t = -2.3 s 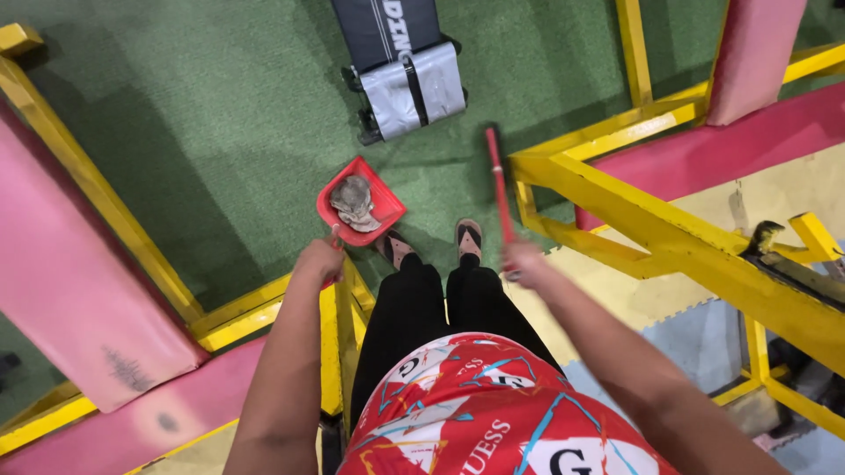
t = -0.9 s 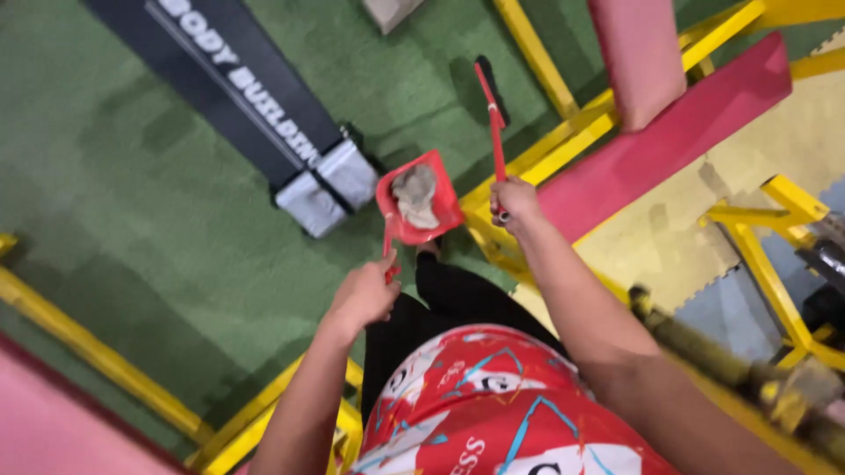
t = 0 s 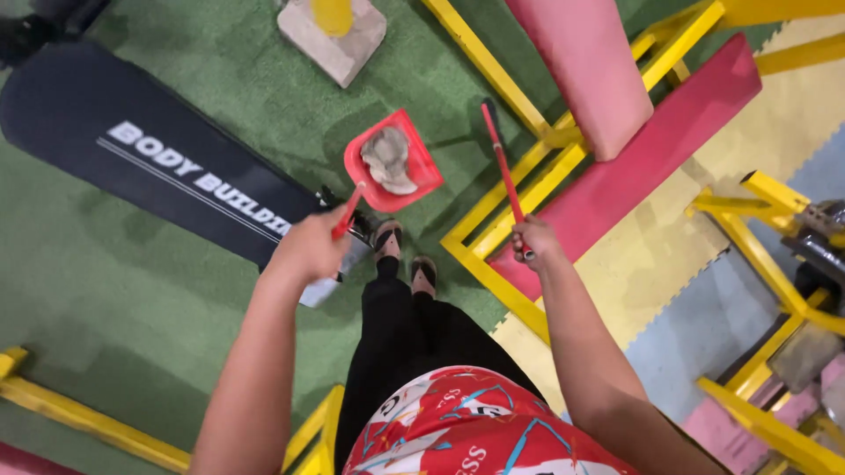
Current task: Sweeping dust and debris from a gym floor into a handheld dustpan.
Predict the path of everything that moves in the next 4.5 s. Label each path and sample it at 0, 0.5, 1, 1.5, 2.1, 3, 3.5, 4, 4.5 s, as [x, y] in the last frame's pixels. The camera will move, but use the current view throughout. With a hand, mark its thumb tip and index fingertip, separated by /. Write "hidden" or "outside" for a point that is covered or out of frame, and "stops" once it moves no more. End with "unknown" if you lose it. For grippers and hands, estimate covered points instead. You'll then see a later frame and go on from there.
red long-handled dustpan: [389, 166] [344, 137] [341, 130] [339, 134] [363, 120] [369, 146] [368, 175] [361, 186] [364, 190]
red broom with black bristles: [504, 169] [461, 172] [453, 145] [401, 173] [445, 28] [429, 80] [295, 70] [377, 136] [316, 100]
left hand: [347, 242]/[350, 207] [337, 166]/[338, 162] [333, 183]/[337, 146] [343, 180]/[341, 166] [371, 175]/[357, 155] [412, 191]/[386, 185] [427, 205]/[405, 215] [427, 189]/[407, 201] [435, 180]/[430, 185]
right hand: [516, 229]/[526, 215] [446, 236]/[443, 240] [482, 225]/[489, 205] [453, 239]/[453, 212] [474, 108]/[465, 98] [490, 120]/[478, 114] [382, 67]/[348, 57] [471, 112]/[445, 117] [391, 78]/[360, 73]

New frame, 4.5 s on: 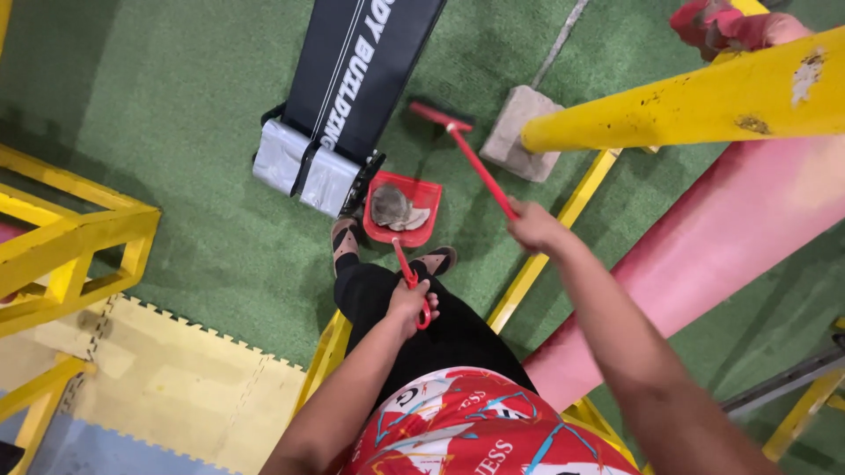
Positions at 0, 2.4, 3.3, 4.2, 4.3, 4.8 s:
red long-handled dustpan: [400, 215] outside [0, 105] [49, 21] stops
red broom with black bristles: [475, 160] [198, 308] [56, 92] [137, 8] [109, 36] outside
left hand: [428, 282]/[422, 277] outside [46, 204]/[51, 202] [94, 86]/[94, 92] stops
right hand: [510, 227]/[507, 194] [334, 469]/[300, 385] [131, 188]/[147, 148] [166, 88]/[179, 70] [137, 99]/[158, 83] outside

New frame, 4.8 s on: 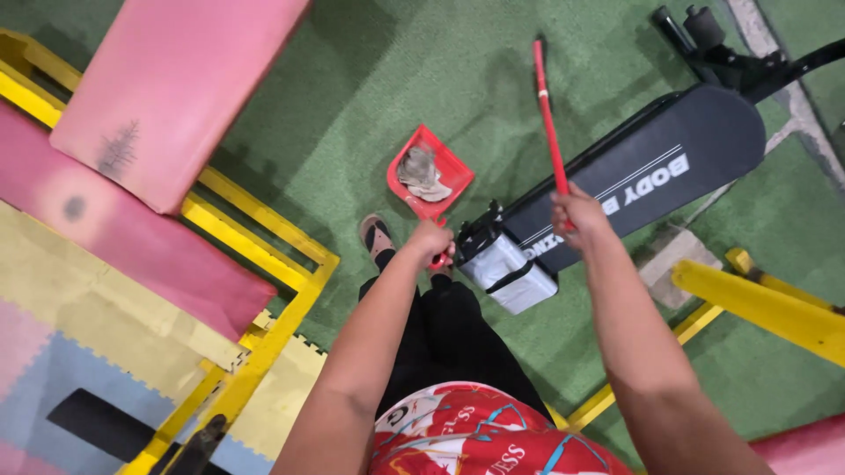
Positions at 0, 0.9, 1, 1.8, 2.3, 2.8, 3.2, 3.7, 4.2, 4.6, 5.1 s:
red long-handled dustpan: [429, 177] [348, 170] [325, 171] [298, 181] [292, 184] [308, 137] [330, 92] [338, 82] [338, 66] [318, 56] [278, 35]
red broom with black bristles: [548, 125] [482, 98] [482, 73] [437, 149] [360, 219] [444, 51] outside [441, 35] outside [417, 47] outside
left hand: [450, 234]/[449, 240] [312, 262]/[314, 255] [302, 258]/[302, 253] [281, 249]/[279, 251] [284, 250]/[281, 251] [281, 212]/[279, 218] [321, 158]/[319, 168] [331, 157]/[329, 161] [331, 142]/[328, 149] [299, 139]/[299, 145] [258, 103]/[254, 108]
right hand: [552, 201]/[560, 183] [500, 164]/[505, 150] [491, 145]/[493, 132] [484, 233]/[486, 206] [394, 272]/[398, 246] [498, 112]/[492, 101] [490, 66]/[490, 64] [548, 78]/[530, 63] [509, 88]/[504, 89] [503, 88]/[487, 73] [481, 10]/[481, 6]

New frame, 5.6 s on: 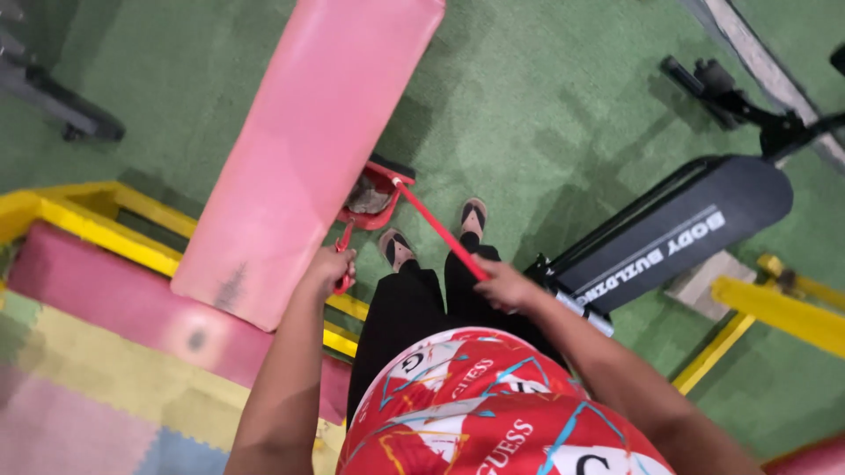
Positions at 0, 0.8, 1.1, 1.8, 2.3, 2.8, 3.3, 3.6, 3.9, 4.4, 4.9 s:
red long-handled dustpan: [370, 201] [483, 84] [509, 63] [515, 54] [533, 39] outside [572, 28] [579, 28] [579, 33] [592, 43] [618, 42]
red broom with black bristles: [430, 219] [588, 36] outside outside [616, 46] [726, 16] [655, 74] [709, 74] [613, 106] [700, 117] [662, 137]
left hand: [354, 252]/[353, 261] [477, 165]/[474, 170] [525, 132]/[522, 137] [550, 122]/[538, 124] [559, 115]/[540, 111] [552, 74]/[547, 68] [545, 88]/[545, 90] [551, 85]/[553, 88] [557, 88]/[555, 93] [561, 88]/[562, 85] [570, 76]/[566, 79]
right hand: [477, 289]/[471, 252] [652, 91]/[631, 74] outside [689, 1]/outside [702, 99]/[674, 76] [720, 84]/[715, 82] [706, 161]/[696, 143] [692, 144]/[692, 137] [622, 189]/[622, 162] [667, 179]/[677, 166] [671, 230]/[673, 205]

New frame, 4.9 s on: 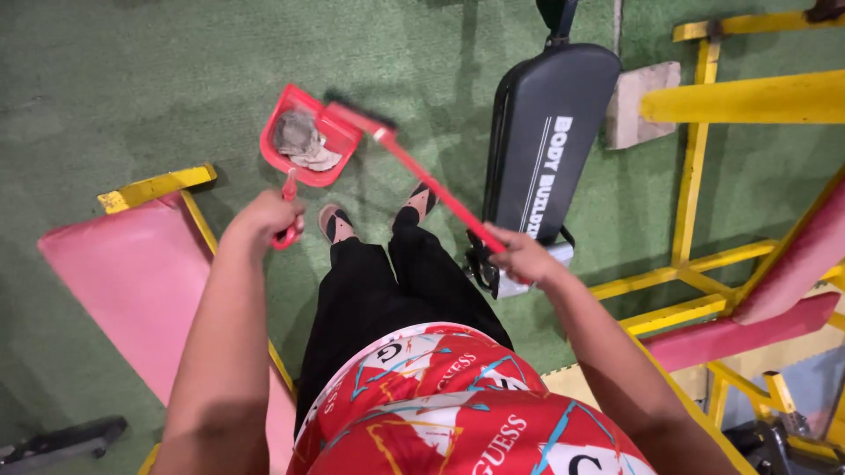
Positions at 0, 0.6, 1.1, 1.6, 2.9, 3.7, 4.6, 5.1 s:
red long-handled dustpan: [309, 140] [344, 157] [345, 164] [344, 166] outside outside outside outside
red broom with black bristles: [422, 175] [401, 208] [458, 202] [400, 219] [436, 28] outside outside outside
left hand: [302, 209]/[299, 219] [332, 215]/[325, 224] [296, 226]/[295, 226] [302, 223]/[306, 221] [359, 12]/[353, 19] outside outside outside
right hand: [491, 259]/[483, 221] [418, 294]/[424, 261] [447, 290]/[461, 263] [413, 301]/[424, 269] [429, 120]/[437, 92] [331, 24]/[362, 25] outside outside

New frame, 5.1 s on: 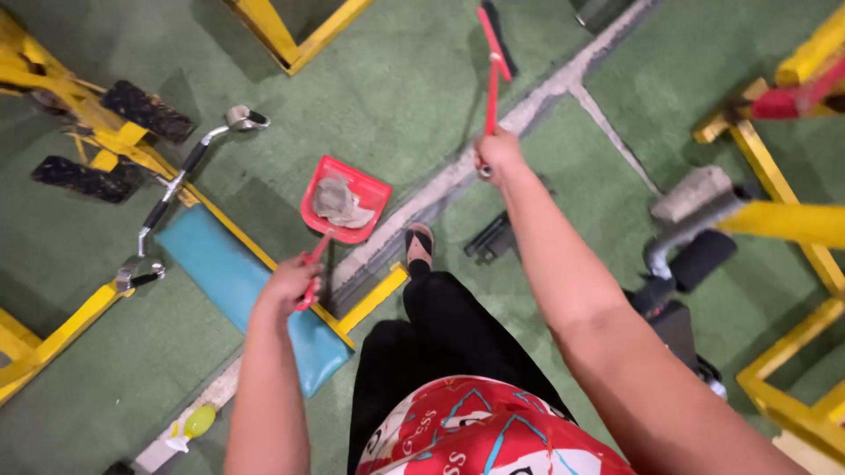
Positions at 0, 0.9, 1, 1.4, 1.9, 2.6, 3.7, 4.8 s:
red long-handled dustpan: [343, 205] [329, 192] [325, 190] [301, 191] [268, 161] [248, 146] [290, 72] [294, 42]
red broom with black bristles: [494, 87] [454, 105] [452, 110] [345, 220] [397, 129] [298, 177] [385, 69] [362, 37]
left hand: [321, 265]/[320, 262] [329, 265]/[326, 254] [329, 263]/[326, 254] [299, 256]/[296, 247] [255, 245]/[262, 226] [232, 218]/[240, 205] [257, 138]/[266, 129] [271, 104]/[270, 102]
right hand: [478, 150]/[475, 139] [471, 184]/[478, 157] [455, 192]/[457, 175] [396, 298]/[394, 262] [400, 222]/[417, 197] [310, 246]/[321, 228] [405, 138]/[404, 135] [402, 98]/[397, 89]

